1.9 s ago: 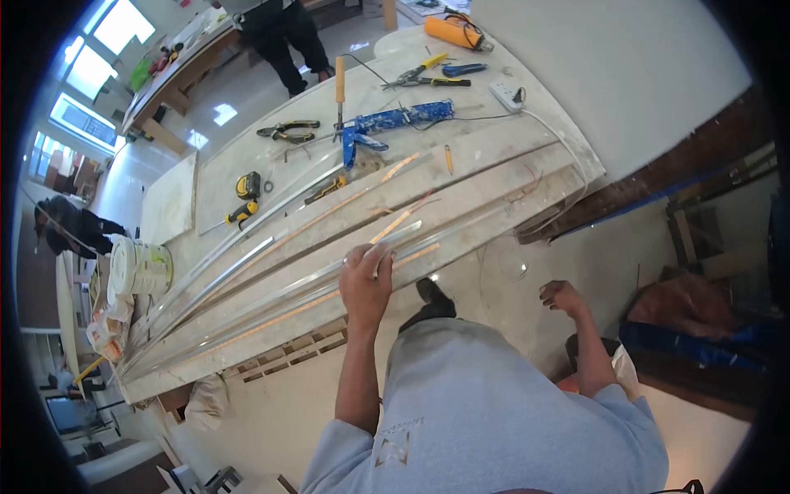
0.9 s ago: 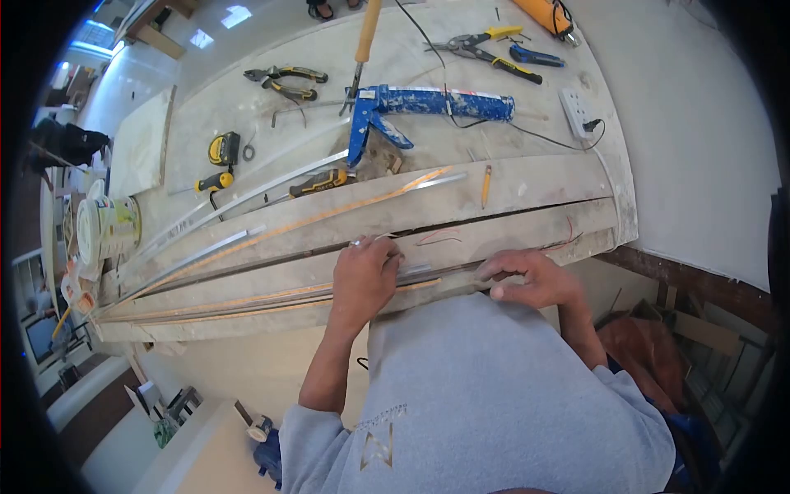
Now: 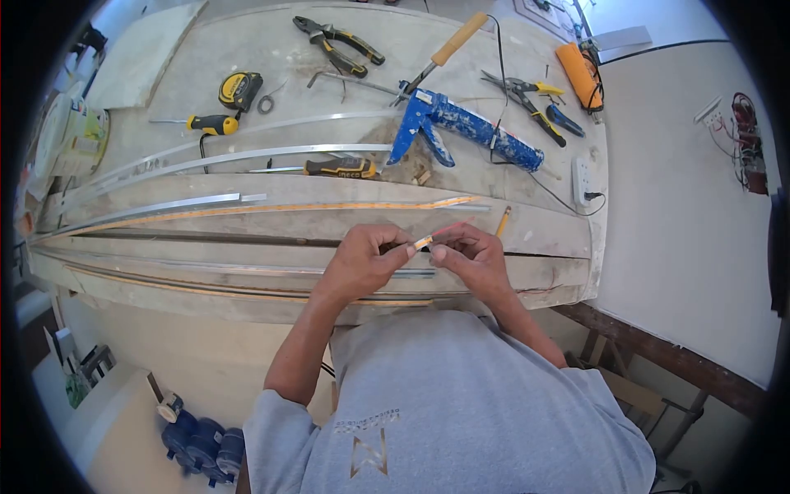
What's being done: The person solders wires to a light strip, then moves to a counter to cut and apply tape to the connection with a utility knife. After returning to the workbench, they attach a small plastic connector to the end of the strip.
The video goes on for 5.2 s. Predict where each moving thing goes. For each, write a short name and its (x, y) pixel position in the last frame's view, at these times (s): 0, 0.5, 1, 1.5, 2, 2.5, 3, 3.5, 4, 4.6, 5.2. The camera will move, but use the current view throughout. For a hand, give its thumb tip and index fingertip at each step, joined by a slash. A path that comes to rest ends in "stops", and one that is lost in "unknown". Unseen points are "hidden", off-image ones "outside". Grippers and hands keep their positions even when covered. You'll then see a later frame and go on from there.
orange LED light strip with red lead: (420, 245) (422, 246) (421, 248) (416, 253) (418, 255) (417, 262) (410, 256) (405, 254) (405, 264) (418, 264) (406, 270)
short black wire: (456, 238) (458, 241) (459, 243) (453, 248) (453, 255) (451, 270) (435, 272) (475, 283) (471, 270) (451, 270) (451, 266)
left hand: (415, 246)/(414, 247) (415, 248)/(415, 247) (423, 250)/(421, 248) (427, 253)/(421, 256) (427, 256)/(423, 260) (430, 265)/(423, 261) (427, 266)/(422, 257) (400, 275)/(401, 257) (392, 284)/(394, 277) (402, 293)/(403, 277) (447, 311)/(424, 281)
right hand: (435, 250)/(434, 235) (438, 244)/(433, 238) (437, 243)/(433, 244) (436, 249)/(432, 251) (446, 259)/(441, 249) (471, 281)/(471, 239) (437, 287)/(444, 270) (481, 288)/(484, 282) (474, 274)/(473, 268) (455, 271)/(450, 267) (455, 264)/(452, 260)

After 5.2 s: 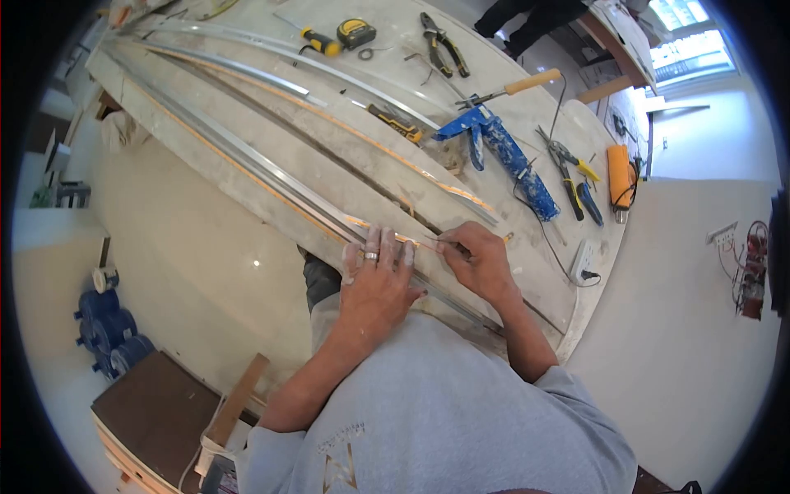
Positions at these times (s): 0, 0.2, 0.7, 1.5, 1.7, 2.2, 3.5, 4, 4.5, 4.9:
orange LED light strip with red lead: (397, 237) (379, 232) stops
soldering iron with wooden handle: (511, 89) (511, 89) (511, 89) (511, 89) (513, 90) (536, 77) (500, 236) (497, 237) stops
short black wire: (442, 243) (458, 241) hidden hidden hidden hidden (436, 258) stops
left hand: (416, 289)/(412, 243) (421, 293)/(414, 243) (437, 262)/(428, 244) (389, 271)/(390, 268) (405, 280)/(407, 278) (439, 272)/(442, 275) (434, 250)/(439, 264) stops
right hand: (446, 243)/(446, 237) (458, 242)/(462, 235) (450, 253)/(461, 248) (535, 101)/(535, 106) (529, 77)/(527, 85) (549, 62)/(548, 66) (513, 238)/(513, 222) (509, 239)/(508, 224) stops

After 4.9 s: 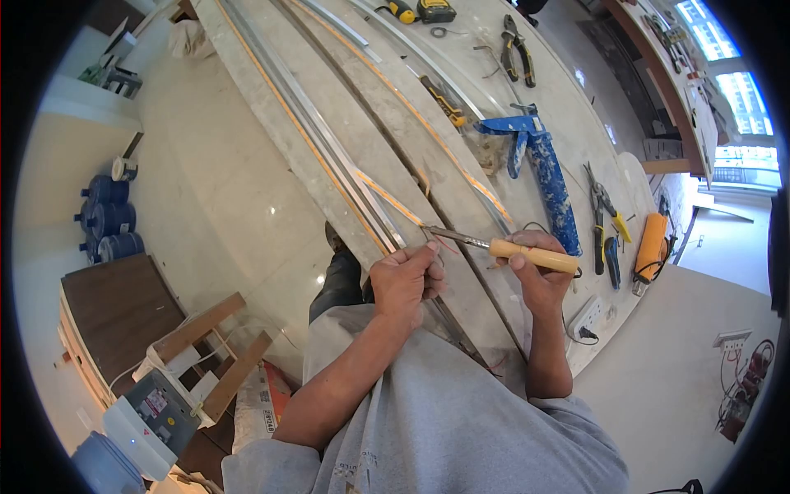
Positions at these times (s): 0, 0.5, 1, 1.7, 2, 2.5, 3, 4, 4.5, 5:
soldering iron with wooden handle: (500, 248) (498, 252) (498, 255) (506, 253) (500, 255) (496, 261) (489, 272) stops
right hand: (514, 255)/(519, 238) (509, 260)/(518, 245) (505, 266)/(515, 249) (516, 262)/(524, 248) (510, 265)/(517, 249) (502, 274)/(514, 257) (495, 284)/(506, 268) (496, 281)/(507, 266) (500, 283)/(506, 272) (502, 282)/(505, 269)

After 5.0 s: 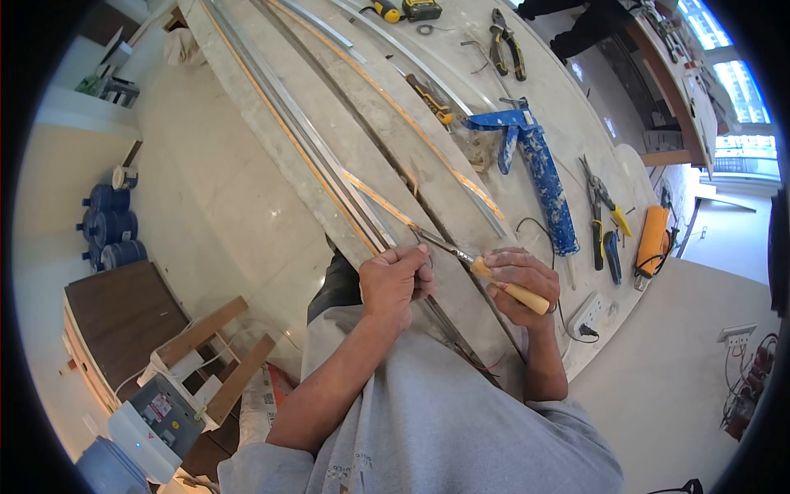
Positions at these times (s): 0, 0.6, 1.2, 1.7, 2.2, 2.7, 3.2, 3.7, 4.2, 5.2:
right hand: (494, 281)/(495, 268) (498, 279)/(504, 267) (494, 281)/(501, 268) (500, 278)/(509, 259) (492, 278)/(503, 260) stops

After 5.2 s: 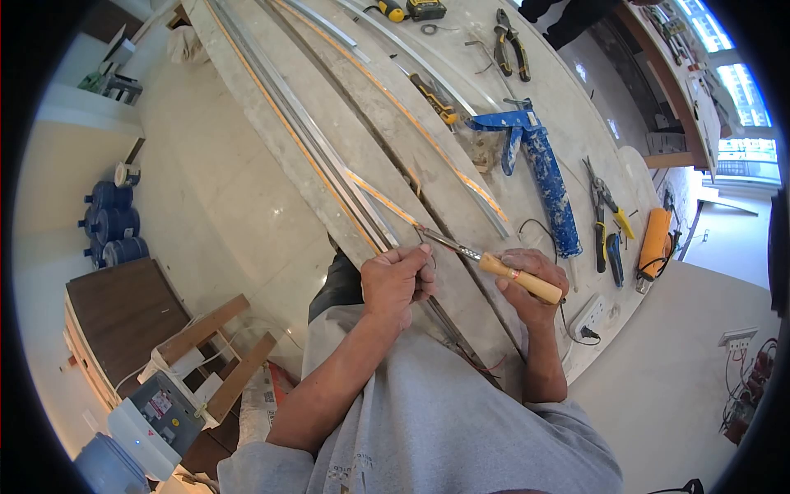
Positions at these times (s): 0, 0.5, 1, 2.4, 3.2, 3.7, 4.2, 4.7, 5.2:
soldering iron with wooden handle: (489, 262) (489, 263) (494, 261) (490, 258) (496, 260) (490, 261) (489, 261) (527, 245) (526, 244)
right hand: (495, 277)/(507, 256) (496, 277)/(506, 258) (500, 277)/(510, 256) (500, 271)/(506, 250) (506, 275)/(513, 254) (497, 277)/(508, 256) (500, 277)/(509, 257) (541, 258)/(543, 239) (538, 260)/(541, 241)

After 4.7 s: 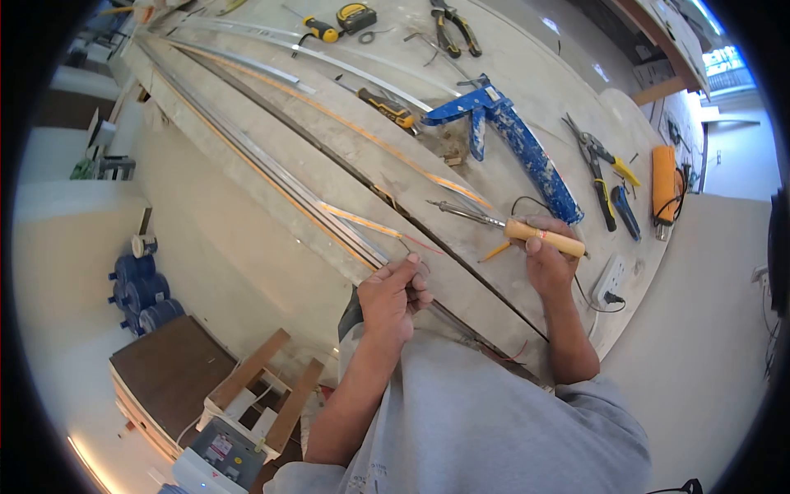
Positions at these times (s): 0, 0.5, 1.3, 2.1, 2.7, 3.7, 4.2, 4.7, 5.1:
orange LED light strip with red lead: (360, 220) (360, 220) (374, 227) (373, 223) (384, 205) (378, 200) (379, 199) (385, 195) (388, 198)
soldering iron with wooden handle: (513, 230) (510, 229) (510, 227) (525, 214) (556, 80) (524, 61) stops
short black wire: (413, 253) (414, 255) (419, 255) (417, 249) (421, 211) (420, 196) (408, 195) (413, 188) (415, 192)
left hand: (415, 251)/(417, 262) (413, 255)/(416, 265) (375, 228)/(387, 212) (365, 221)/(372, 215) (368, 199)/(367, 203) (366, 190)/(365, 196) (363, 189)/(365, 195) (378, 185)/(377, 191) (382, 185)/(382, 193)
right hand: (531, 239)/(531, 218) (529, 242)/(529, 220) (528, 238)/(527, 219) (557, 217)/(544, 207) (582, 63)/(572, 83) (505, 185)/(496, 197) (402, 198)/(405, 200) (405, 186)/(405, 197) (405, 194)/(405, 200)

